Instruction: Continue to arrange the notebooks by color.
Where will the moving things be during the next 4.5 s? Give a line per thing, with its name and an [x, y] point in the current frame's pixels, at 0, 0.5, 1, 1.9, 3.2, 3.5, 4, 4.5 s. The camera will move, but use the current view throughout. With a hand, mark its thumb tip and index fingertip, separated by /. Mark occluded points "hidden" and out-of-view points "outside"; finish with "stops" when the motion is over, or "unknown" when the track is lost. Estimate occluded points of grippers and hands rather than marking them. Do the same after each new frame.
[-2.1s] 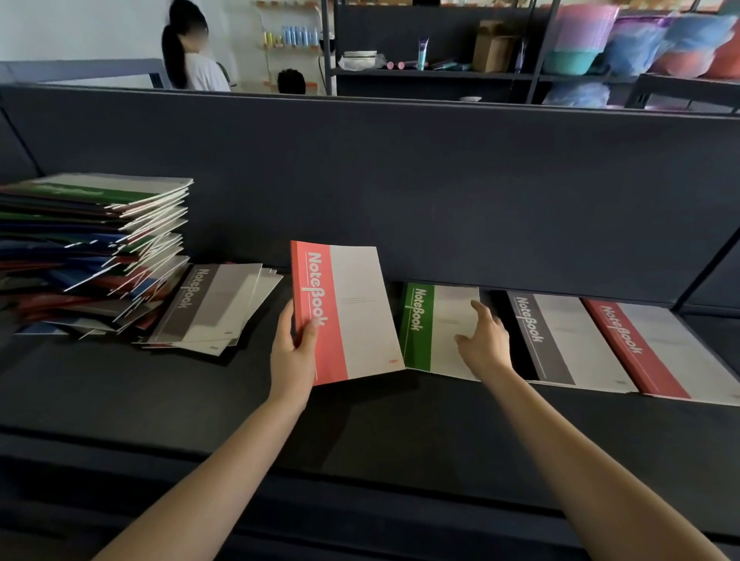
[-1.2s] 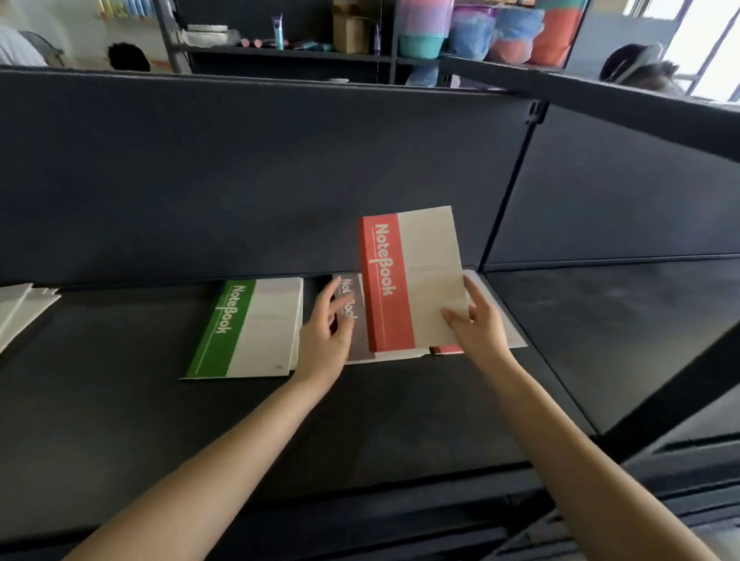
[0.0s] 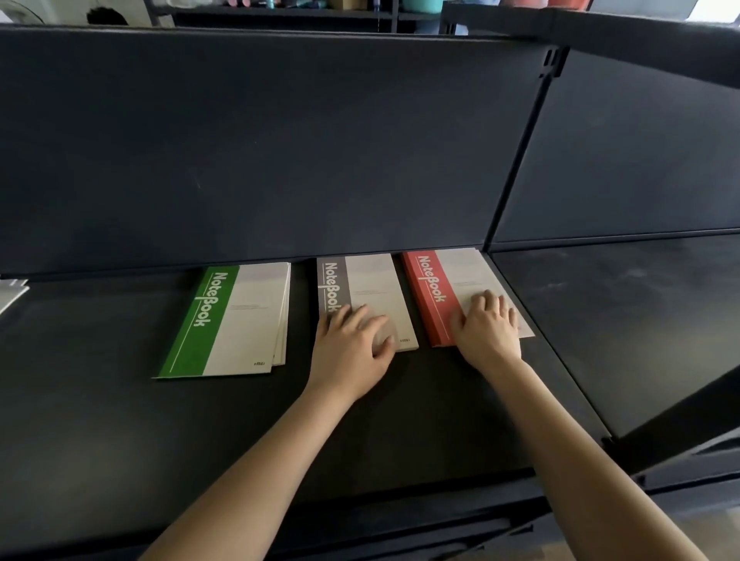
gray-striped notebook: outside outside outside outside [22, 301] [131, 291] [213, 278] [331, 273]
green-striped notebook: hidden hidden hidden hidden [10, 400] [89, 344] [164, 316] [214, 304]
red-striped notebook: hidden hidden hidden hidden hidden [33, 320] [97, 305] [143, 300]
left hand: [392, 334]/[387, 309] [293, 321]/[296, 291] outside outside outside [43, 335]/[29, 296] [94, 325]/[86, 289] [142, 325]/[131, 289]
right hand: [458, 308]/[478, 300] [345, 281]/[348, 247] [74, 331]/[69, 294] outside [25, 309]/[57, 261] [151, 298]/[170, 271] [231, 289]/[255, 259] [346, 278]/[370, 249]

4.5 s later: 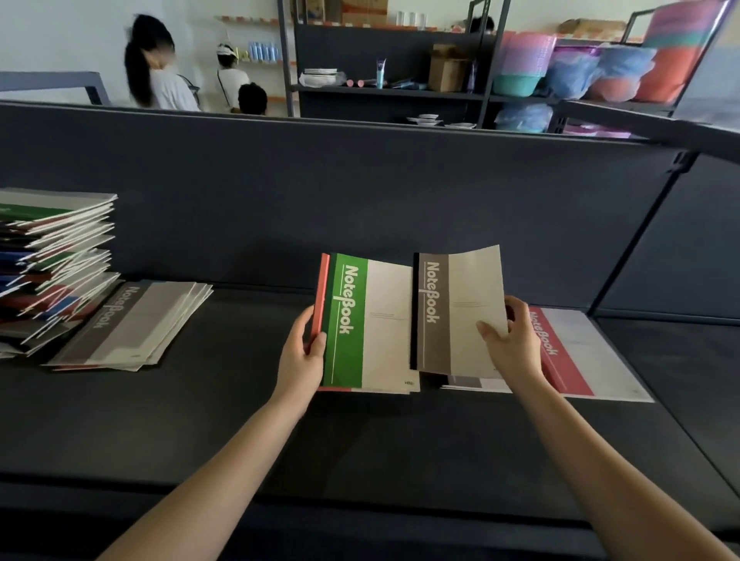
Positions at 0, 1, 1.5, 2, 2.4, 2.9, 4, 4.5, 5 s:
gray-striped notebook: [460, 312] [481, 345] stops
green-striped notebook: [370, 324] [348, 328] [359, 323] [375, 325] [377, 339] stops
red-striped notebook: [323, 312] [288, 326] [305, 311] [262, 325] [282, 333] [389, 325] [559, 349] [565, 348] [565, 348]
left hand: [321, 331]/[314, 303] [301, 345]/[284, 320] [312, 332]/[288, 308] [232, 336]/[203, 318] [251, 341]/[226, 322] [362, 327]/[339, 304] [516, 375]/[512, 347] [518, 361]/[505, 331] [393, 343]/[386, 315]
right hand: [481, 318]/[502, 297] [425, 322]/[440, 298] [385, 330]/[401, 316] [408, 334]/[414, 310] [403, 345]/[402, 306] [411, 337]/[430, 309] [604, 355]/[594, 352] [585, 347]/[586, 342] [447, 317]/[448, 292]

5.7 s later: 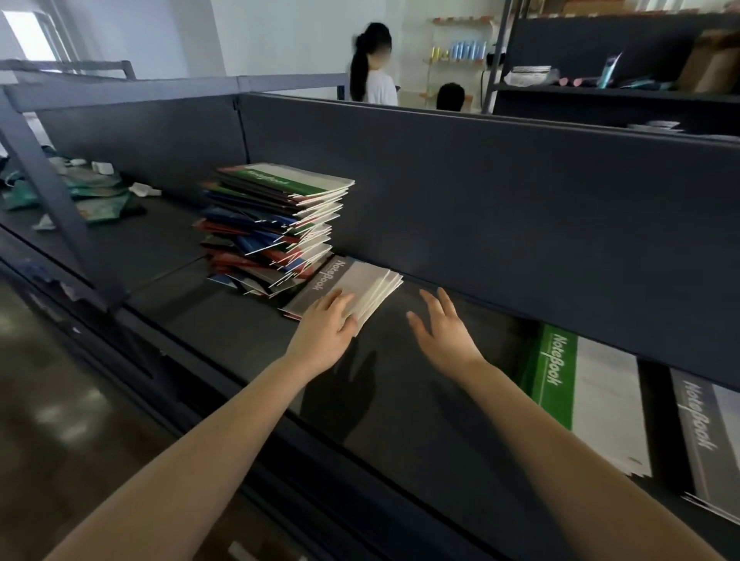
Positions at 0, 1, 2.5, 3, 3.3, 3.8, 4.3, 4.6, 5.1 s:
gray-striped notebook: [341, 289] [363, 301] [454, 318] [565, 361] [638, 387] outside outside outside outside
blue-striped notebook: hidden hidden [403, 371] [503, 413] [568, 443] [623, 382] [606, 403] [616, 401] [583, 378]
green-striped notebook: hidden hidden [413, 249] [533, 280] [599, 296] [616, 297] [591, 316] [600, 311] [527, 328]
left hand: [352, 314]/[351, 291] [325, 299]/[327, 281] [408, 307]/[400, 285] [522, 345]/[503, 304] [579, 362]/[565, 325] [581, 356]/[564, 323] [562, 379]/[543, 346] [571, 374]/[553, 343] [524, 353]/[513, 323]
right hand: [408, 312]/[421, 288] [364, 297]/[385, 281] [463, 321]/[508, 291] [589, 374]/[631, 355] [670, 404]/[721, 382] outside outside [721, 419]/[732, 400] [614, 392]/[641, 388]

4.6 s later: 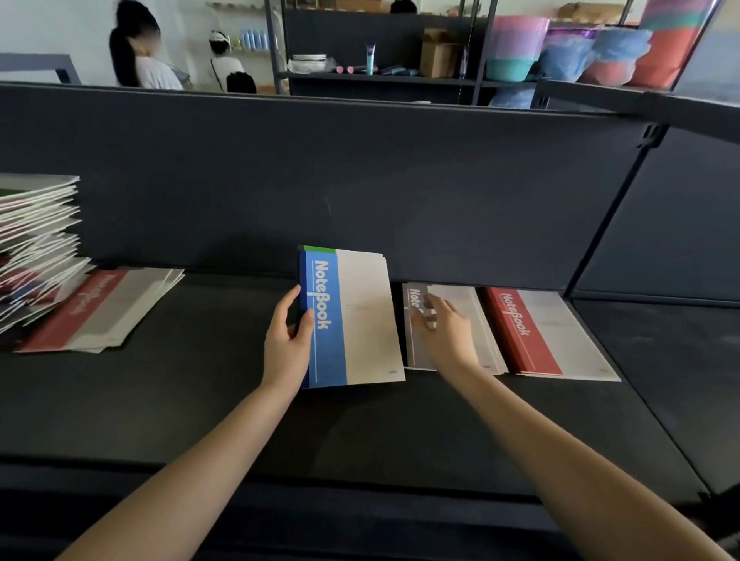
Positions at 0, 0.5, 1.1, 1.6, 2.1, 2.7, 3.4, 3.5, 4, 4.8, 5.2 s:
blue-striped notebook: [351, 318] [325, 308] [344, 318] [347, 320] [347, 322] [323, 283] [252, 317] [245, 314] stops
green-striped notebook: [321, 251] [270, 282] [233, 303] [235, 287] [254, 300] [153, 317] [129, 317] [135, 313] [245, 291] [341, 319] [335, 319]
left hand: [311, 308]/[298, 288] [271, 304]/[261, 281] [194, 302]/[183, 283] [198, 290]/[187, 270] [218, 300]/[207, 280] [105, 325]/[89, 303] [77, 324]/[65, 302] [86, 320]/[76, 299] [209, 292]/[204, 271] [296, 332]/[289, 307] [296, 332]/[294, 310]
right hand: [410, 305]/[421, 290] [351, 312]/[369, 302] [375, 324]/[386, 289] [352, 326]/[360, 317] [349, 336]/[370, 309] [358, 281]/[346, 274] [279, 330]/[265, 304] [274, 325]/[261, 300] [267, 295]/[300, 275] [366, 331]/[366, 314] [346, 334]/[361, 316]

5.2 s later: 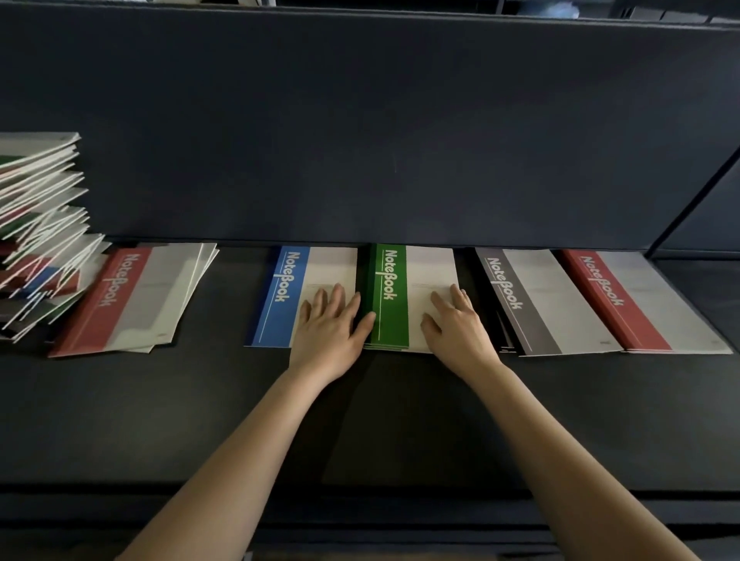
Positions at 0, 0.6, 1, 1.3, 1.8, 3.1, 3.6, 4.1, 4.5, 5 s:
red-striped notebook: [133, 298] [133, 298] [133, 298] [133, 298] [127, 295] [132, 308] [137, 308] [128, 283] [188, 269] [334, 275]
gray-striped notebook: hidden hidden hidden hidden hidden hidden hidden [88, 279] [146, 246] [294, 239]
left hand: [370, 315]/[357, 288] [332, 298]/[333, 274] [150, 324]/[154, 299] [47, 347]/[27, 314] [95, 325]/[85, 296] [92, 325]/[84, 311] [89, 325]/[82, 311] [94, 323]/[78, 291] [151, 276]/[138, 240] [307, 291]/[287, 241]
right hand: [425, 314]/[433, 290] [405, 284]/[400, 269] [237, 307]/[229, 293] [154, 319]/[150, 291] [163, 304]/[171, 282] [173, 307]/[192, 270] [180, 300]/[201, 270] [165, 285]/[174, 239] [235, 280]/[253, 236] [388, 287]/[413, 248]

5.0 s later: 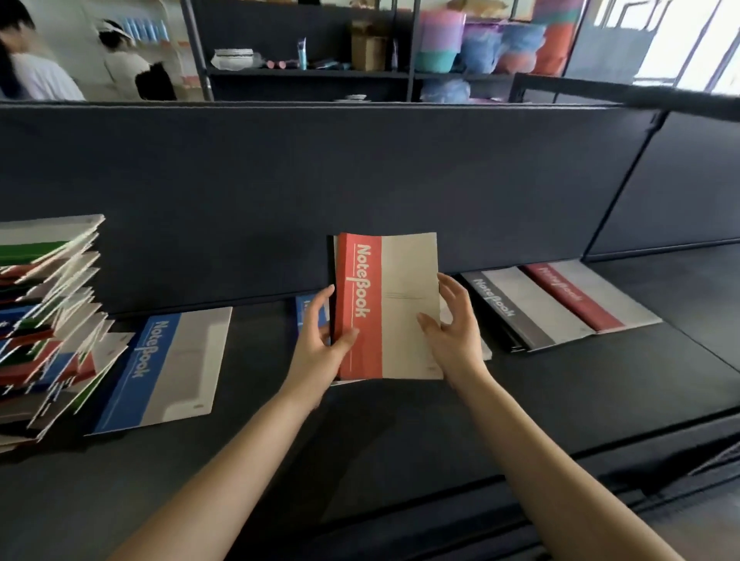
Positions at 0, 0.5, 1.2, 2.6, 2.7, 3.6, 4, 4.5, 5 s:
red-striped notebook: [388, 307] [537, 286] [618, 286] [619, 287] [619, 287] hidden hidden hidden hidden
gray-striped notebook: [335, 283] [475, 283] [528, 286] [529, 303] [529, 303] hidden hidden hidden hidden
blue-striped notebook: [165, 368] [165, 368] [165, 368] [165, 368] [165, 368] [165, 368] [182, 357] [196, 373] [175, 394]
left hand: [363, 325]/[337, 285] [483, 297]/[462, 262] [512, 294]/[502, 261] [550, 335]/[519, 285] [521, 318]/[494, 280] [142, 431]/[120, 402] [151, 412]/[120, 387] [171, 420]/[141, 380] [132, 451]/[71, 420]
right hand: [424, 312]/[440, 276] [566, 297]/[580, 261] [646, 288]/[616, 271] [563, 274]/[553, 259] [533, 264]/[523, 248] [208, 361]/[183, 334] [184, 382]/[181, 355] [209, 355]/[202, 338] [210, 374]/[207, 331]

